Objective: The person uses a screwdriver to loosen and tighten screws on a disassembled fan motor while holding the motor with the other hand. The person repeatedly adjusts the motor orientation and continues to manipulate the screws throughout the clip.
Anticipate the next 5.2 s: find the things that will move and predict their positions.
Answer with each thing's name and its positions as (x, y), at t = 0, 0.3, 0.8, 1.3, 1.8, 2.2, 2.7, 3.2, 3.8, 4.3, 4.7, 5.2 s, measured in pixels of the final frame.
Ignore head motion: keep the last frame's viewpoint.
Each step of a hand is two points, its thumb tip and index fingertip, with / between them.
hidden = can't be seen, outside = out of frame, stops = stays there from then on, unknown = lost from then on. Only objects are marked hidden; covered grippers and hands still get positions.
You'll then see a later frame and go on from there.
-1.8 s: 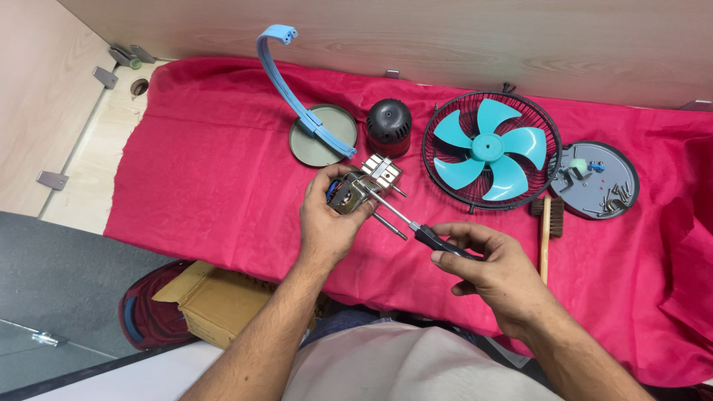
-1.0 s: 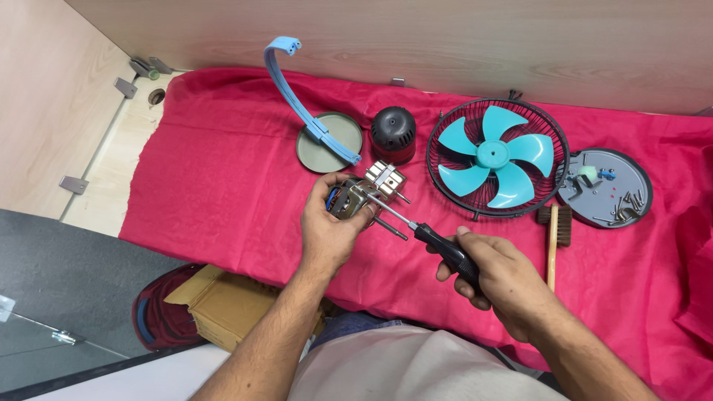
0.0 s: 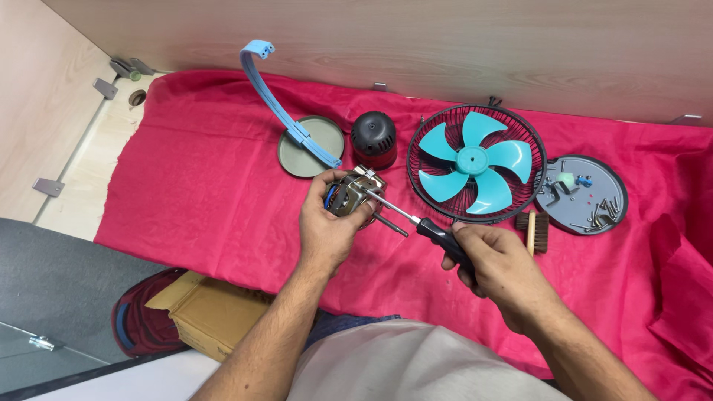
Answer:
black-handled screwdriver: (427, 227) (427, 224) (425, 234) (416, 238) (405, 241) (400, 244) (400, 246) (403, 234) (402, 232) (403, 224) (408, 236) (387, 179)
brass-colored fan motor with long shaft and blue wire: (349, 196) (348, 196) (351, 199) (343, 200) (333, 203) (333, 203) (335, 202) (332, 200) (332, 197) (330, 192) (328, 194) (363, 207)
left hand: (371, 203)/(350, 175) (370, 203)/(348, 173) (374, 205)/(351, 177) (366, 209)/(343, 181) (358, 211)/(335, 184) (357, 210)/(333, 182) (357, 211)/(334, 183) (355, 207)/(332, 180) (355, 205)/(334, 177) (354, 202)/(332, 172) (352, 202)/(328, 173) (384, 214)/(364, 183)
right hand: (454, 224)/(443, 242) (455, 240)/(448, 231) (447, 239)/(437, 239) (437, 241)/(426, 260) (430, 246)/(415, 244) (426, 248)/(408, 256) (421, 246)/(405, 248) (422, 241)/(412, 239) (414, 243)/(408, 234) (417, 241)/(411, 225) (426, 244)/(418, 235) (375, 198)/(380, 193)

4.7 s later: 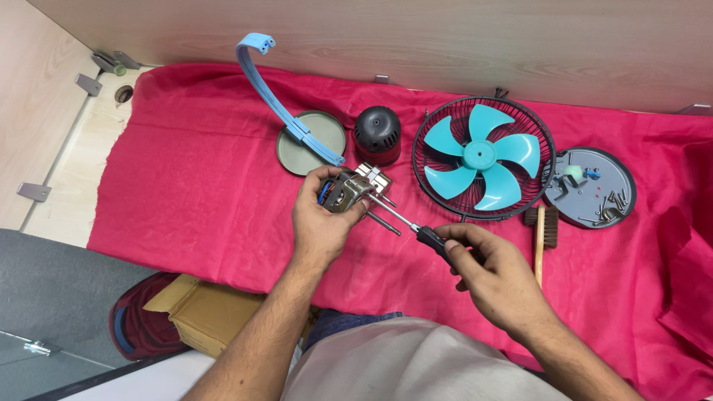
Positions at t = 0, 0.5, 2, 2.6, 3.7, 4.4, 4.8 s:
black-handled screwdriver: (427, 236) (405, 178) (445, 184) (614, 186) (430, 179) (420, 190) (423, 236)
brass-colored fan motor with long shaft and blue wire: (343, 194) (380, 207) (417, 244) (402, 238) (381, 190) (363, 225) (343, 216)
left hand: (367, 202)/(343, 173) (401, 214)/(381, 182) (429, 263)/(439, 211) (415, 250)/(405, 206) (369, 186)/(358, 177) (376, 206)/(359, 197) (360, 205)/(333, 187)
right hand: (447, 244)/(436, 235) (394, 198)/(397, 193) (437, 198)/(431, 198) (587, 191)/(586, 192) (397, 214)/(411, 201) (411, 216)/(413, 203) (431, 252)/(427, 240)

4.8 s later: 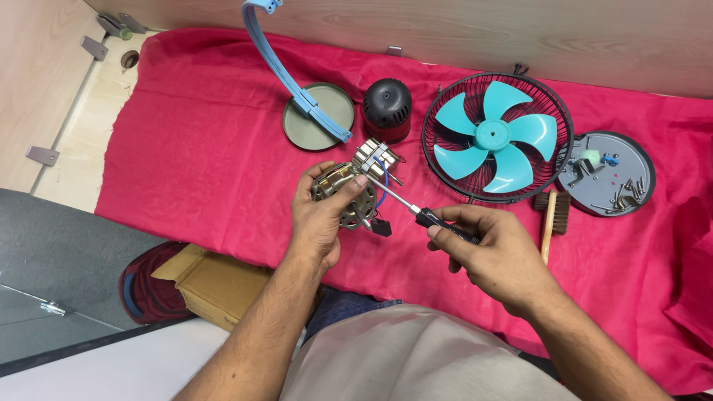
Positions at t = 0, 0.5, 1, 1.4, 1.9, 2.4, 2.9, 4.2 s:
black-handled screwdriver: (426, 217) (426, 219) (429, 220) (430, 222) (429, 223) (410, 227) (402, 220) (362, 203)
left hand: (361, 182)/(335, 163) (374, 186)/(356, 159) (377, 187)/(353, 163) (379, 191)/(354, 167) (381, 200)/(354, 166) (369, 198)/(350, 166) (360, 196)/(340, 168) (357, 199)/(344, 174)
right hand: (433, 234)/(430, 221) (438, 230)/(427, 226) (442, 229)/(430, 226) (445, 228)/(433, 230) (442, 235)/(438, 233) (428, 235)/(414, 241) (426, 231)/(417, 243) (372, 227)/(401, 205)

